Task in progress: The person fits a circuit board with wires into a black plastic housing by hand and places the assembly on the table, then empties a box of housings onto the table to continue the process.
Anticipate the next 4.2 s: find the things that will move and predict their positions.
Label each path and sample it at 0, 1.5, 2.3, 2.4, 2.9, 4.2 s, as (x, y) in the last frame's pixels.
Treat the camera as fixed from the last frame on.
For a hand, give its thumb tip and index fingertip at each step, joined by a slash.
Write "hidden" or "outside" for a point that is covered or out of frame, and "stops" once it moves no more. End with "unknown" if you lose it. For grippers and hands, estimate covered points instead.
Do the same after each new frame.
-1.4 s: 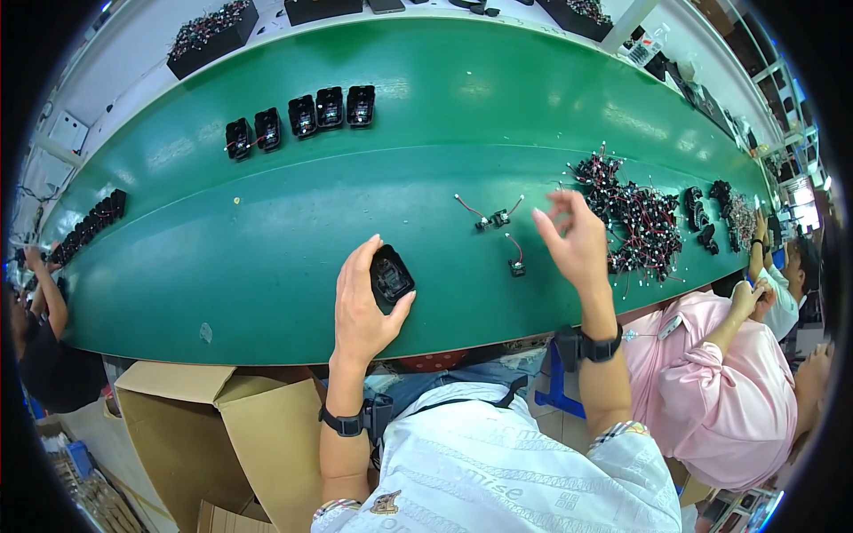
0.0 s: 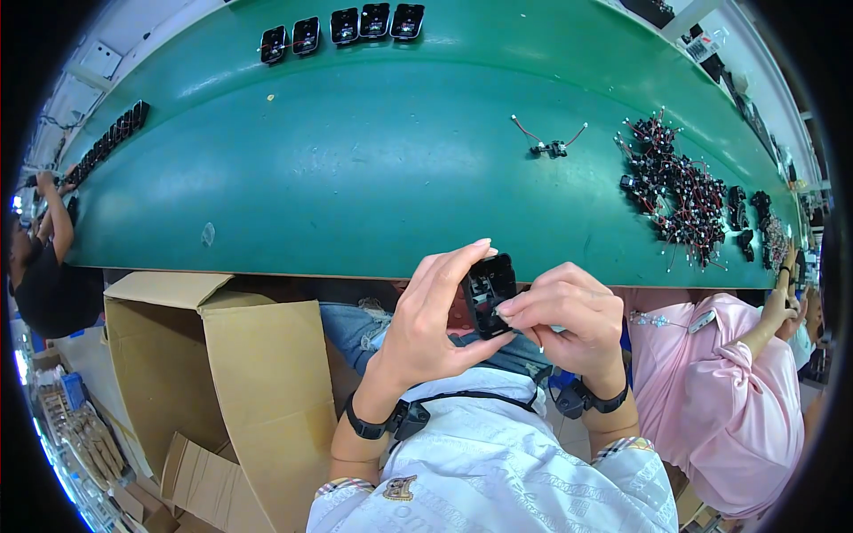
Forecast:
black plastic housing: (489, 293) (474, 295) (448, 19) (439, 22) (429, 28) (409, 15)
small circuit board with wires: (500, 310) (475, 303) hidden hidden hidden hidden
left hand: (501, 332)/(481, 239) (490, 333)/(472, 247) (425, 202)/(405, 172) (421, 201)/(405, 176) (416, 198)/(406, 179) (276, 343)/(247, 342)
right hand: (519, 320)/(514, 318) (502, 329)/(509, 305) (424, 35)/(449, 9) (421, 35)/(449, 11) (427, 51)/(435, 10) (610, 129)/(612, 109)

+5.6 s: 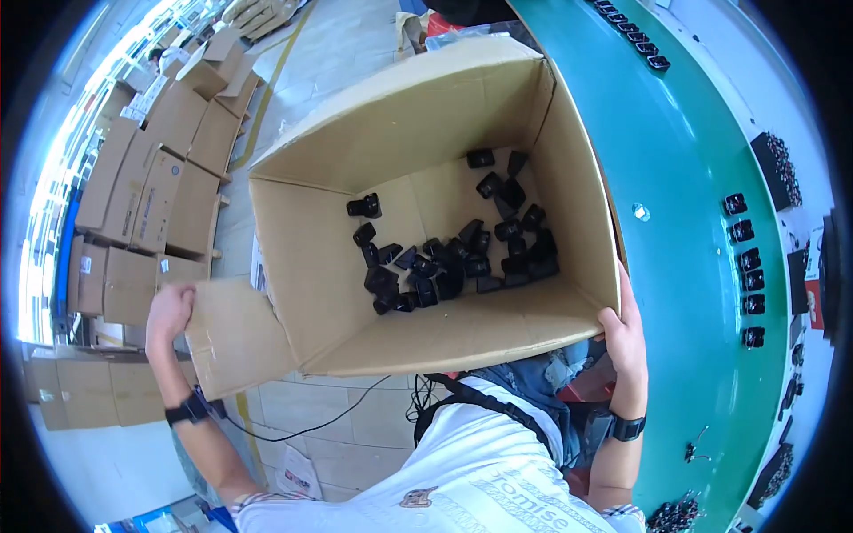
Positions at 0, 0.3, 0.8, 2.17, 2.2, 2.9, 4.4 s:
large open cardboard box: (433, 224) (434, 236) (420, 256) (514, 111) (513, 98) (648, 141) (677, 145)
heap of black plastic housings: (460, 257) (458, 266) (460, 281) (488, 101) (493, 94) (529, 193) hidden
left hand: (189, 301)/(187, 296) (248, 338)/(244, 331) (233, 302)/(194, 275) (375, 325)/(314, 285) (401, 328)/(338, 282) (610, 364)/(584, 332) (384, 90)/(377, 63)
right hand: (607, 315)/(615, 257) (605, 331)/(616, 274) (603, 355)/(619, 293) (705, 205)/(717, 176) (707, 200)/(720, 175) (564, 377)/(597, 321) (668, 344)/(664, 329)

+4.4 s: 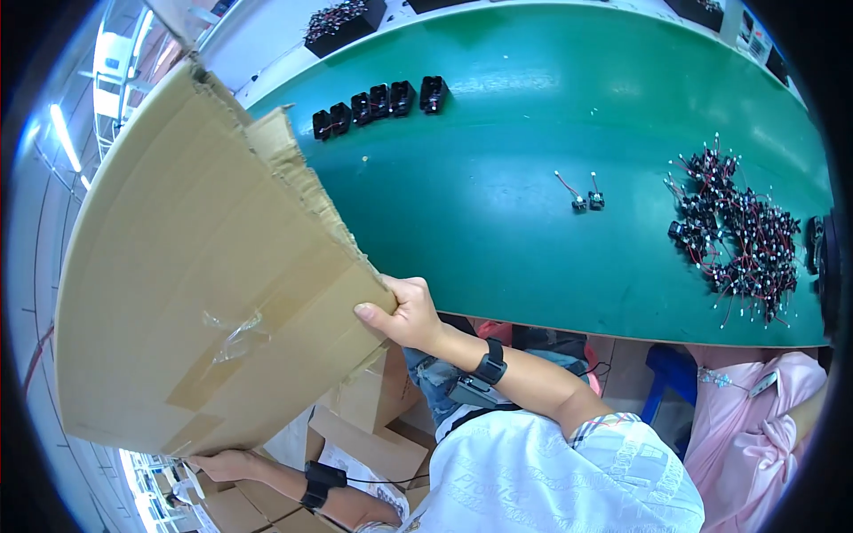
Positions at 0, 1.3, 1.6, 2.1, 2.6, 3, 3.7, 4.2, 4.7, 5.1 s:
large open cardboard box: (213, 280) (176, 311) (178, 342) (165, 325) (164, 339) (278, 415) outside outside hidden hidden
left hand: (188, 455)/(187, 441) (204, 489)/(201, 473) (224, 506)/(217, 493) (180, 504)/(176, 483) (209, 508)/(205, 494) (338, 514)/(335, 503) outside (443, 500)/(443, 499) (322, 337)/(310, 329) (307, 198)/(290, 187)
right hand: (355, 307)/(362, 291) (314, 332)/(341, 313) (306, 354)/(328, 331) (289, 347)/(312, 331) (277, 354)/(304, 334) (336, 497)/(337, 481) outside (419, 458)/(406, 463) (445, 335)/(434, 325) (440, 233)/(437, 189)

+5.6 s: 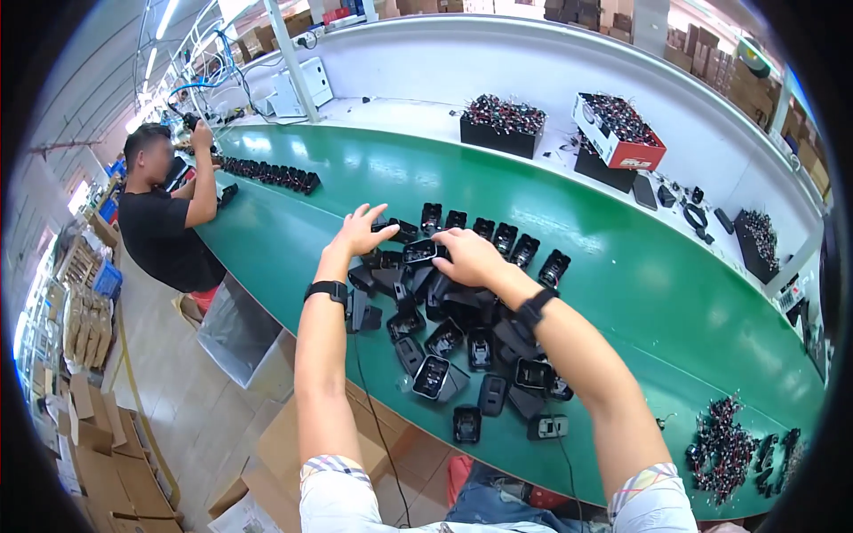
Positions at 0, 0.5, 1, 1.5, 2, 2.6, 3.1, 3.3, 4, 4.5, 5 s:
heap of black plastic housings: (453, 320) (451, 320) (455, 331) (464, 339) (467, 333) (457, 333) stops
black plastic housing: (548, 426) (548, 426) (548, 426) (548, 426) (548, 426) (548, 426) (548, 426) (556, 430) (571, 457) (590, 480) (573, 467)
small circuit board with wires: (660, 422) (660, 422) (660, 422) (660, 422) (660, 422) (660, 422) (660, 422) (657, 418) (643, 463) (599, 489) (607, 489)
left hand: (393, 232)/(381, 207) (401, 248)/(400, 239) (411, 263)/(407, 259) (410, 254)/(407, 252) (388, 330)/(386, 322) (487, 458)/(494, 454) (555, 451)/(571, 436) (553, 450)/(568, 432) (562, 430)/(584, 431) (582, 507)/(602, 456) (565, 490)/(572, 453)
right hand: (435, 266)/(436, 242) (427, 260)/(435, 234) (444, 284)/(447, 256) (466, 292)/(469, 266) (496, 293)/(496, 270) (575, 318)/(566, 300) (661, 435)/(672, 417) (651, 428)/(660, 413) (638, 465)/(644, 459) (591, 492)/(604, 486) (605, 490)/(611, 489)

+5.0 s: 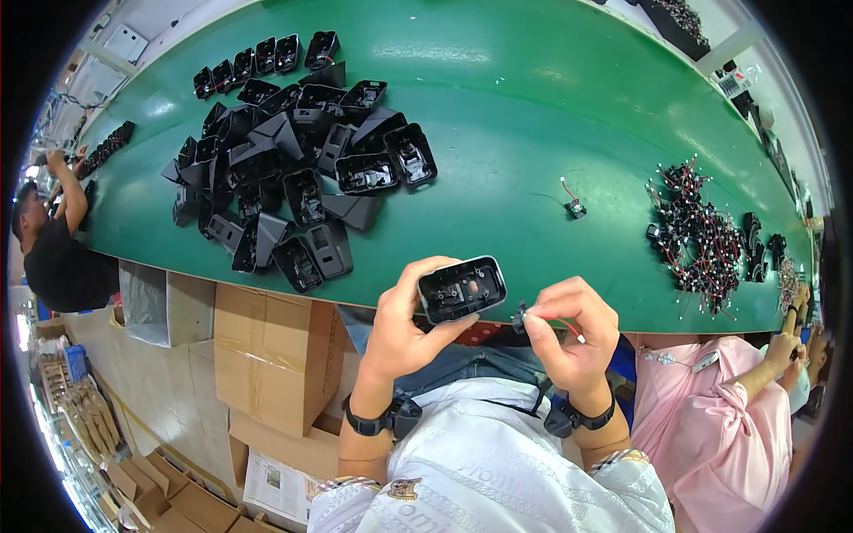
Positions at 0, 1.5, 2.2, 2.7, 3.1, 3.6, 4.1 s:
black plastic housing: (461, 289) (496, 309) (468, 309) (474, 308) (475, 302) (482, 298) (492, 296)
small circuit board with wires: (521, 320) (506, 300) (486, 322) (492, 325) (490, 318) (492, 322) (492, 311)
left hand: (470, 326)/(457, 268) (462, 314)/(484, 275) (474, 333)/(479, 286) (440, 313)/(483, 277) (439, 305)/(479, 277) (445, 296)/(488, 266) (457, 286)/(495, 257)
right hand: (526, 319)/(535, 316) (522, 300)/(505, 260) (486, 349)/(482, 313) (505, 323)/(512, 308) (507, 322)/(519, 321) (504, 330)/(512, 328) (505, 316)/(513, 319)

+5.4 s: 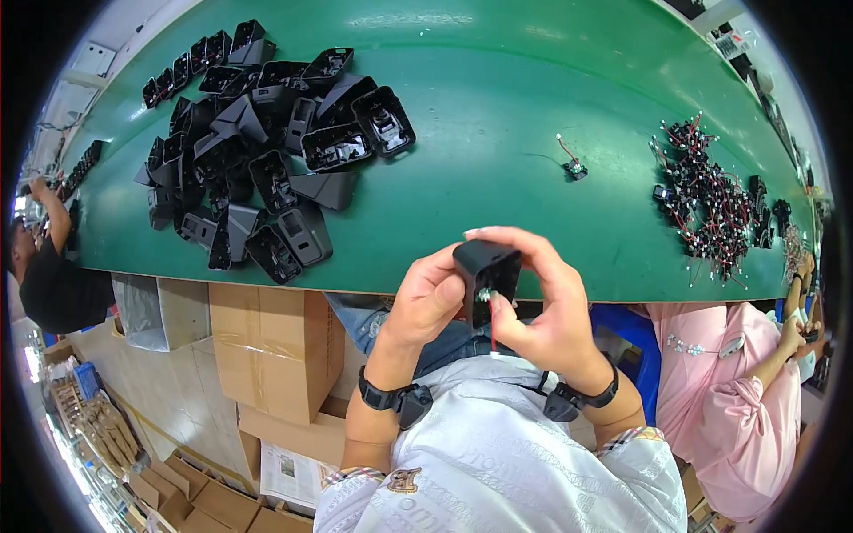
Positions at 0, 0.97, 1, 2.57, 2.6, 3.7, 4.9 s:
black plastic housing: (486, 282) (529, 243) (532, 241) (500, 27) stops
black plastic housing: (382, 121) (382, 121) (382, 121) (494, 213) (515, 227) (489, 325) (576, 45)
small circuit board with wires: (574, 169) (574, 169) (574, 169) (536, 221) (532, 226) (499, 344) hidden
left hand: (442, 284)/(487, 246) (473, 228)/(501, 238) (474, 232)/(499, 240) (475, 246)/(470, 164) (482, 252)/(475, 170) (465, 366)/(527, 259) (345, 226)/(294, 199)
right hand: (496, 299)/(492, 223) (537, 304)/(543, 257) (541, 303)/(547, 255) (553, 222)/(552, 212) (547, 230)/(546, 220) (510, 352)/(521, 351) (570, 70)/(585, 45)

